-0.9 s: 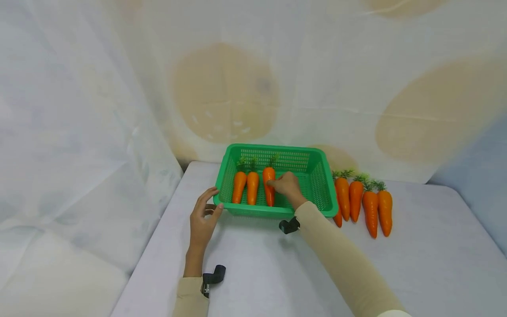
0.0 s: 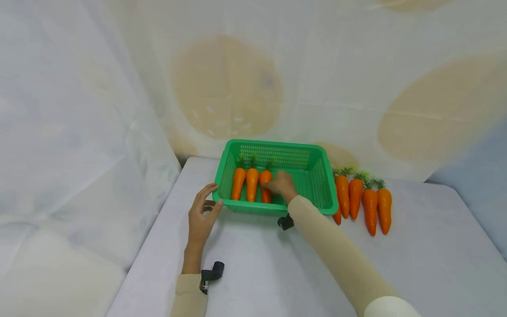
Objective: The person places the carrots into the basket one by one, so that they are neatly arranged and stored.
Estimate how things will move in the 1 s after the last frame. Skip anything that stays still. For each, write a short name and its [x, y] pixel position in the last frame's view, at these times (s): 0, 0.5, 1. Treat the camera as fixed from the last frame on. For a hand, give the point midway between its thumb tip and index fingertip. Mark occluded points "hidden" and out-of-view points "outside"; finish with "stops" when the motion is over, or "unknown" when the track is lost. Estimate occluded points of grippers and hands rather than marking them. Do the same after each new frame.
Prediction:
right hand: [269, 186] [269, 187] [279, 175]

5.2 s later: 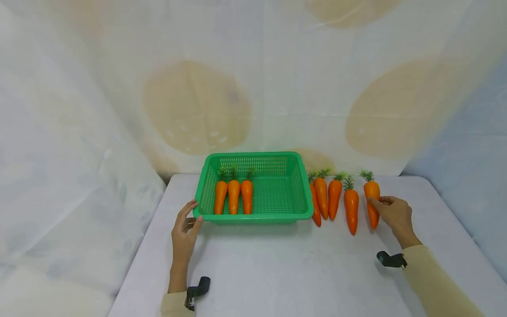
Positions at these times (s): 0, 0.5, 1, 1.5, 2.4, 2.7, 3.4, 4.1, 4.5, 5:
orange toy carrot: [373, 203] [366, 197] [359, 195] [345, 189] [320, 182] [317, 182] [305, 181] [294, 181] [286, 182] [280, 183]
right hand: [377, 200] [370, 195] [363, 194] [349, 187] [323, 180] [320, 180] [307, 178] [296, 179] [288, 179] [282, 182]

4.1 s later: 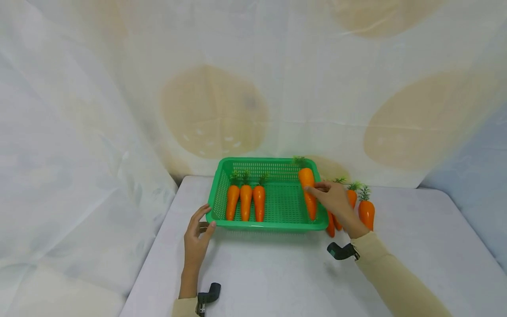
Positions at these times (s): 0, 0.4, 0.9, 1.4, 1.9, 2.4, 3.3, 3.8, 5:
orange toy carrot: [309, 191] [301, 191] [294, 192] [287, 194] [282, 197] [277, 199] [271, 201] [272, 202] [276, 202]
right hand: [310, 187] [302, 187] [295, 189] [290, 191] [284, 194] [282, 200] [274, 203] [275, 202] [337, 189]

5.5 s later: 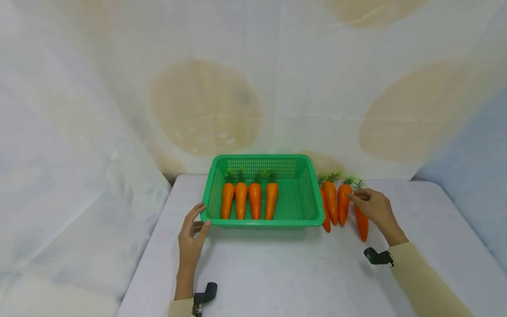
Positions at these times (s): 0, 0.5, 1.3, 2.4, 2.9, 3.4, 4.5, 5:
orange toy carrot: [362, 219] [362, 219] [364, 215] [350, 197] [342, 189] [330, 185] [303, 183] [290, 186]
right hand: [352, 194] [367, 203] [368, 211] [353, 190] [344, 182] [332, 178] [304, 178] [291, 182]

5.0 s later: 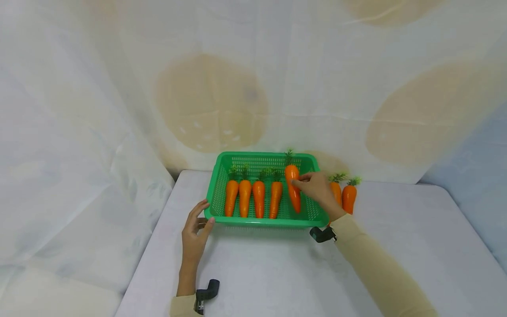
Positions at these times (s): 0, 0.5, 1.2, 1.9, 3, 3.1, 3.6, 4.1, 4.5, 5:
orange toy carrot: [294, 186] [289, 193] [287, 197] stops
right hand: [296, 181] [293, 192] [292, 195] [290, 196] [317, 178] [326, 176] [348, 183] [356, 194] [355, 202] [353, 204]

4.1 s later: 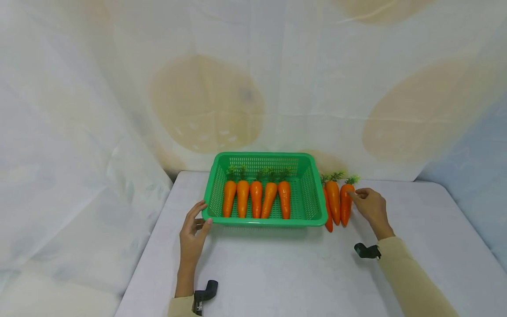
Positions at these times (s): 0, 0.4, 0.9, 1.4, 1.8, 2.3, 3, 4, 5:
orange toy carrot: [346, 203] [347, 203] [346, 202] [351, 203] [353, 197] [353, 191] [347, 187] [324, 183] [305, 184]
right hand: [353, 192] [352, 200] [350, 202] [353, 200] [356, 195] [355, 188] [349, 183] [325, 178] [306, 181]

